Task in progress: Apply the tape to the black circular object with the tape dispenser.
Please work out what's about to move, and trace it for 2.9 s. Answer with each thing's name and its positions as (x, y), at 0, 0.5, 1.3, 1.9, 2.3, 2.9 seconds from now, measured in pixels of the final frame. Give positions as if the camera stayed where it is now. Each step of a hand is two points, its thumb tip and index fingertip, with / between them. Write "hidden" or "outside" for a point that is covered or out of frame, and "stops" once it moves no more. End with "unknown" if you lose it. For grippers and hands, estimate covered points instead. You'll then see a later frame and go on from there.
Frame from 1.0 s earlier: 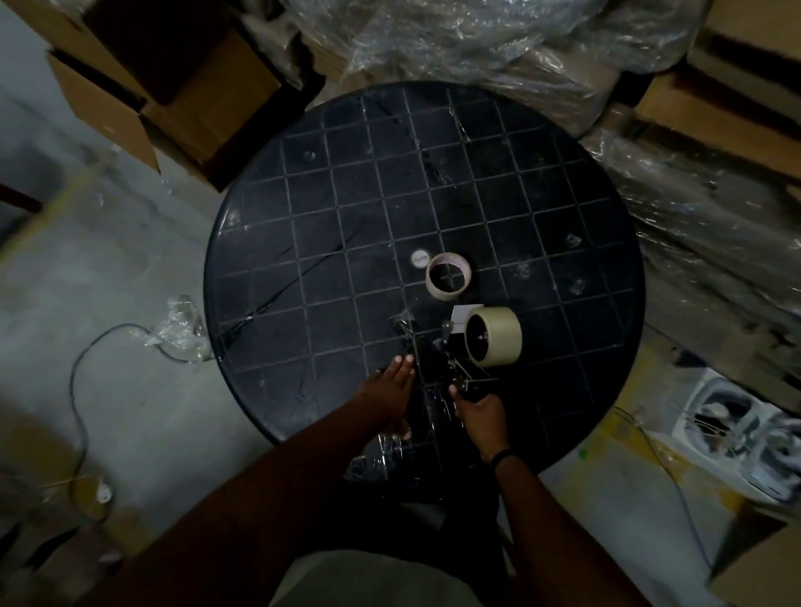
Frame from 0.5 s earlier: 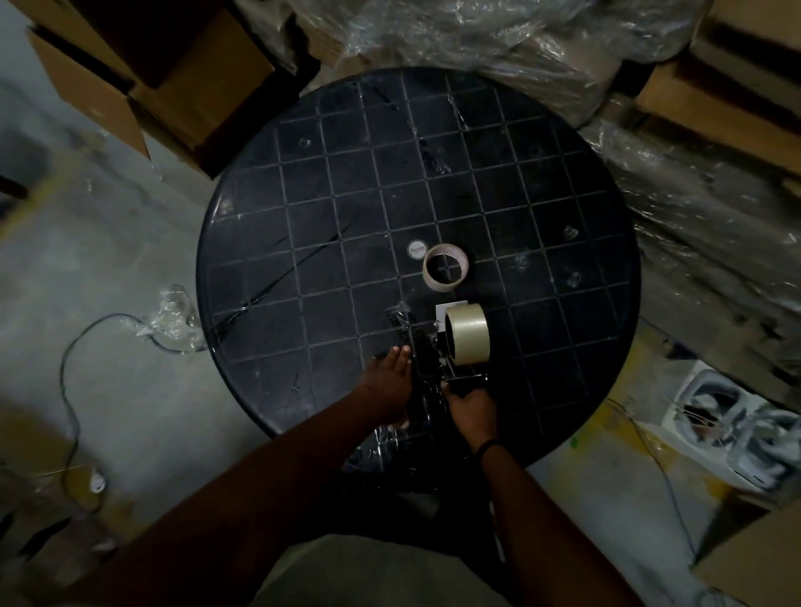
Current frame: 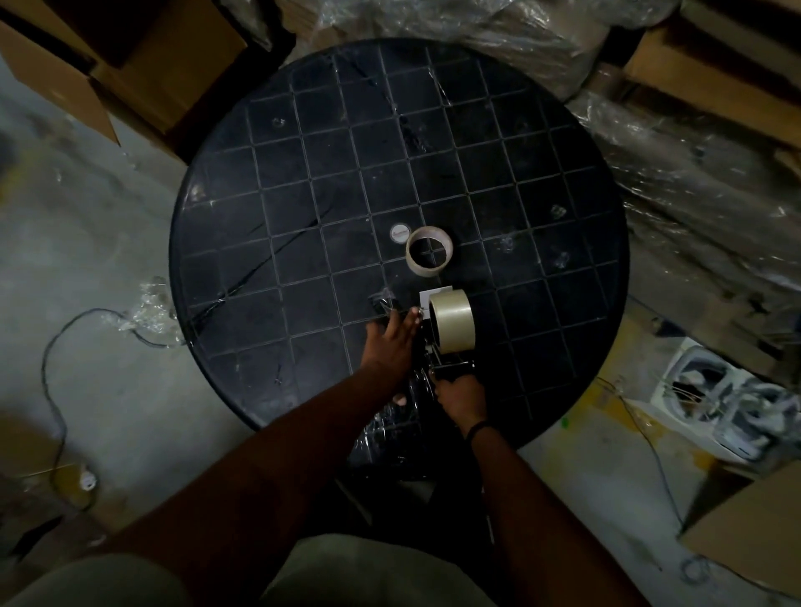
handheld tape dispenser with clear tape roll: (449, 333) (432, 343) (457, 370) (482, 477) stops
left hand: (405, 382)/(411, 317) (408, 408)/(415, 327) (409, 413)/(409, 318) (414, 399)/(415, 319) (443, 411)/(439, 340) (458, 430)/(436, 342)
right hand: (436, 383)/(442, 397) (441, 390)/(453, 388) (457, 424)/(468, 438) (494, 535)/(505, 557) (486, 523)/(490, 530) (492, 541)/(498, 537)

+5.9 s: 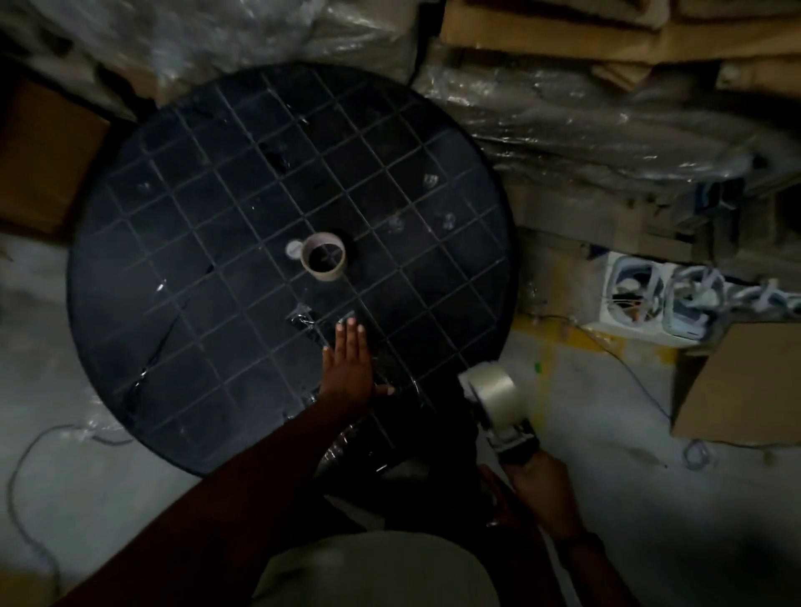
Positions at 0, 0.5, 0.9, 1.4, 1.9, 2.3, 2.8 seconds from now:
handheld tape dispenser with clear tape roll: (499, 408) (339, 320) (303, 311) (279, 291) (238, 262) (256, 275) (312, 332)
left hand: (397, 388)/(356, 327) (322, 348)/(264, 307) (293, 339)/(244, 303) (159, 267)/(207, 285) (166, 245)/(192, 237) (242, 284)/(207, 252) (313, 337)/(279, 312)
right hand: (491, 441)/(500, 454) (362, 374)/(382, 347) (343, 367)/(360, 336) (317, 340)/(335, 311) (256, 321)/(258, 319) (258, 348)/(311, 247) (322, 390)/(336, 344)

